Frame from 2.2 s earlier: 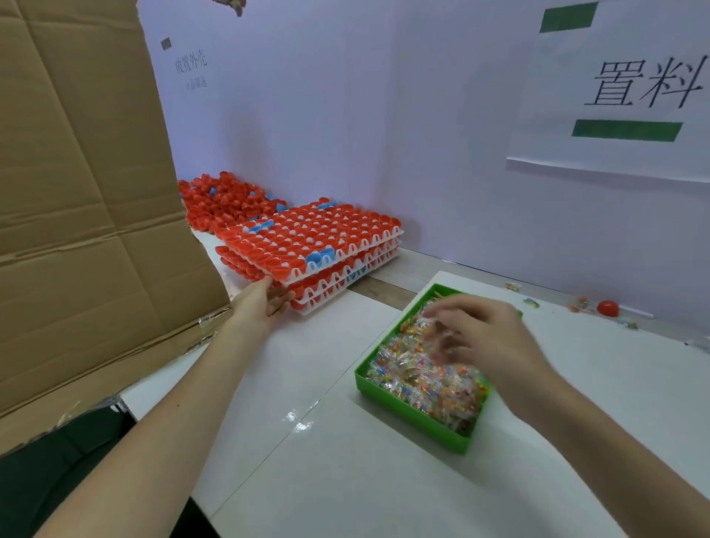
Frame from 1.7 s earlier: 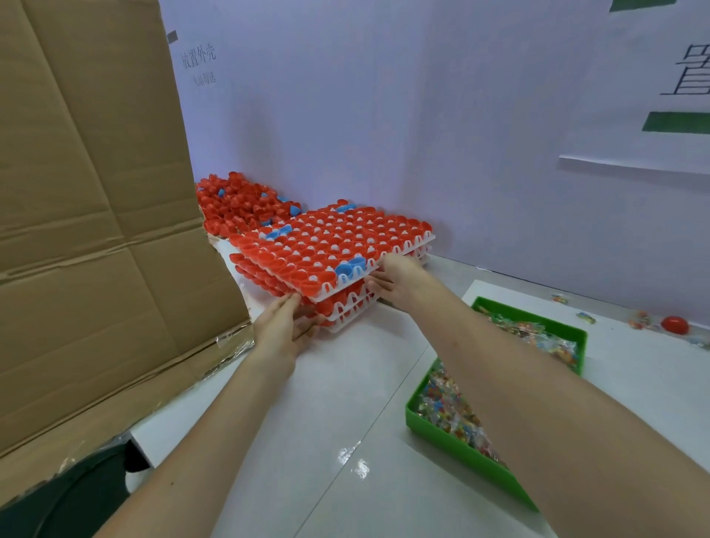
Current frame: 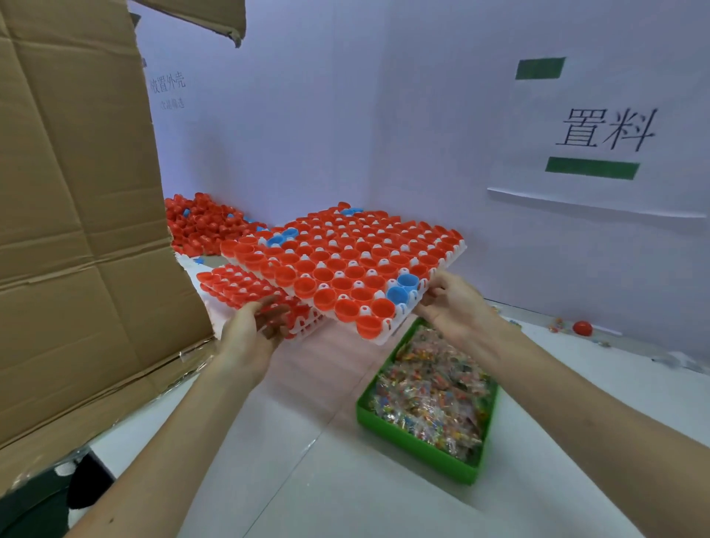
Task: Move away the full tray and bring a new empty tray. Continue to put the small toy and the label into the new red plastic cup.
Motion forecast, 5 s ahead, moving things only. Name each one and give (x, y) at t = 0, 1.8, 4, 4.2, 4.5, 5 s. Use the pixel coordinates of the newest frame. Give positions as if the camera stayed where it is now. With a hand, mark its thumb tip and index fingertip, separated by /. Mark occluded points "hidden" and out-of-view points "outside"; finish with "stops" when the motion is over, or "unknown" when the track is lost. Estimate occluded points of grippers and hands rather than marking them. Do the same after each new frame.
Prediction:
egg tray of empty red and blue cups: (346, 264) outside hidden (605, 517) stops
left hand: (266, 304)/(278, 299) (488, 471)/(528, 462) unknown
right hand: (419, 283)/(412, 271) outside outside unknown

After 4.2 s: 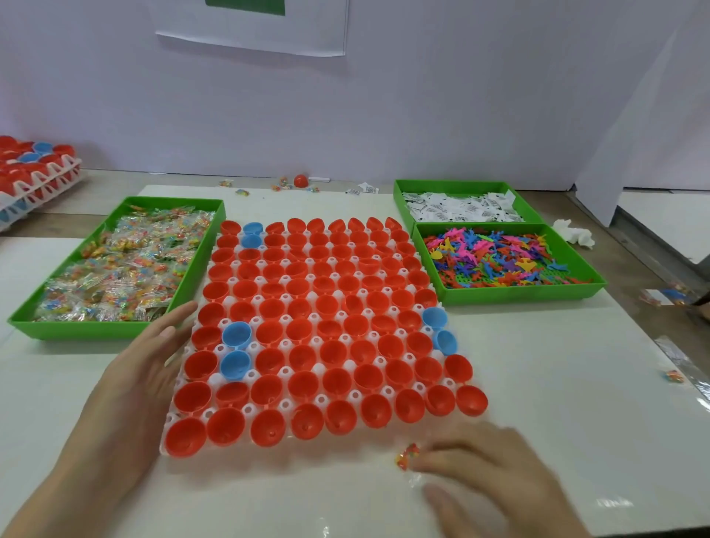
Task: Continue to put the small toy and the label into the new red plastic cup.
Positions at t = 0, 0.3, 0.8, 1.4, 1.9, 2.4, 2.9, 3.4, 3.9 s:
small clear packet of colorful pieces: (395, 424) (373, 347) (309, 125) hidden hidden hidden hidden hidden hidden

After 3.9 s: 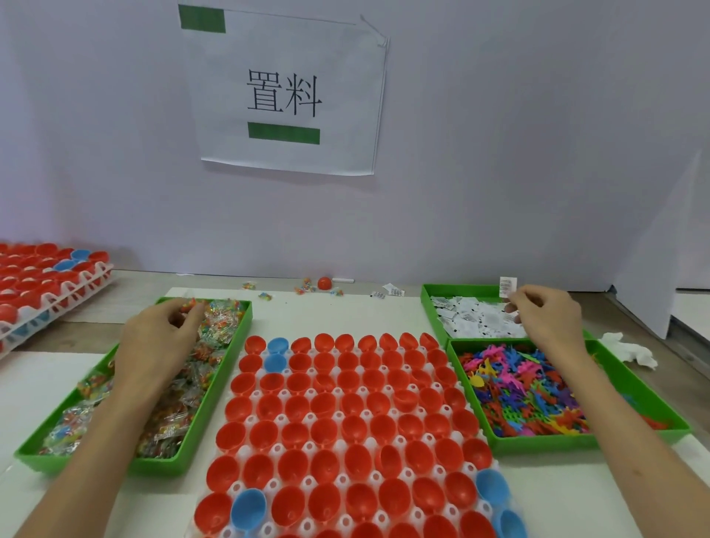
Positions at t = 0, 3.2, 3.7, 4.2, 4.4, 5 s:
small white paper label: (507, 286) (275, 260) (309, 292) (323, 303) (328, 307) (339, 309)
small pink plastic toy: hidden hidden hidden hidden (475, 366) (479, 333)
left hand: (203, 298)/(200, 311) (278, 250)/(306, 253) (313, 282)/(338, 285) (329, 293)/(350, 303) (334, 296)/(354, 297) (339, 300)/(355, 304)
right hand: (512, 291)/(504, 303) (329, 516)/(296, 488) (474, 330)/(471, 330) (479, 352)/(483, 348) (480, 369)/(481, 364) (487, 331)/(480, 324)

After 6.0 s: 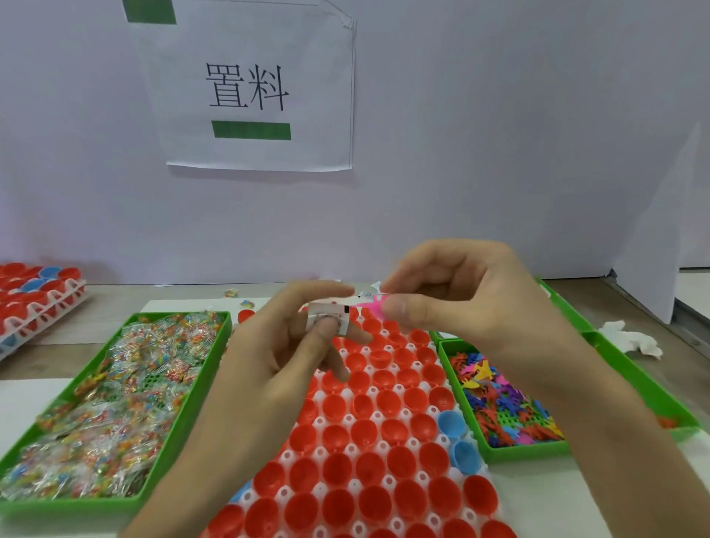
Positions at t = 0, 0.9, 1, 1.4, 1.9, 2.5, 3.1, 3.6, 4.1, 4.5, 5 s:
small white paper label: (328, 317) (315, 317) (314, 319) (320, 321) (325, 324) (271, 283) hidden hidden (237, 333) stops
small pink plastic toy: (373, 306) (325, 311) (324, 313) (333, 319) (334, 312) (279, 273) hidden hidden hidden (233, 337) (233, 337)
small clear packet of colorful pieces: hidden hidden hidden hidden hidden hidden hidden hidden hidden (169, 335) (219, 296)
left hand: (333, 317)/(354, 287) (331, 316)/(352, 279) (328, 317)/(349, 267) (338, 322)/(350, 250) (318, 295)/(348, 276) (235, 264)/(232, 265) (170, 358)/(170, 355) (174, 366)/(166, 364) (160, 358)/(155, 361) (164, 329)/(156, 330) (221, 289)/(220, 278)
right hand: (388, 313)/(385, 293) (331, 309)/(348, 292) (329, 313)/(347, 290) (336, 309)/(314, 302) (342, 315)/(333, 301) (281, 272)/(290, 260) (244, 322)/(237, 320) (229, 333)/(230, 318) (415, 268)/(408, 271) (474, 318)/(477, 312) (478, 275)/(480, 275)

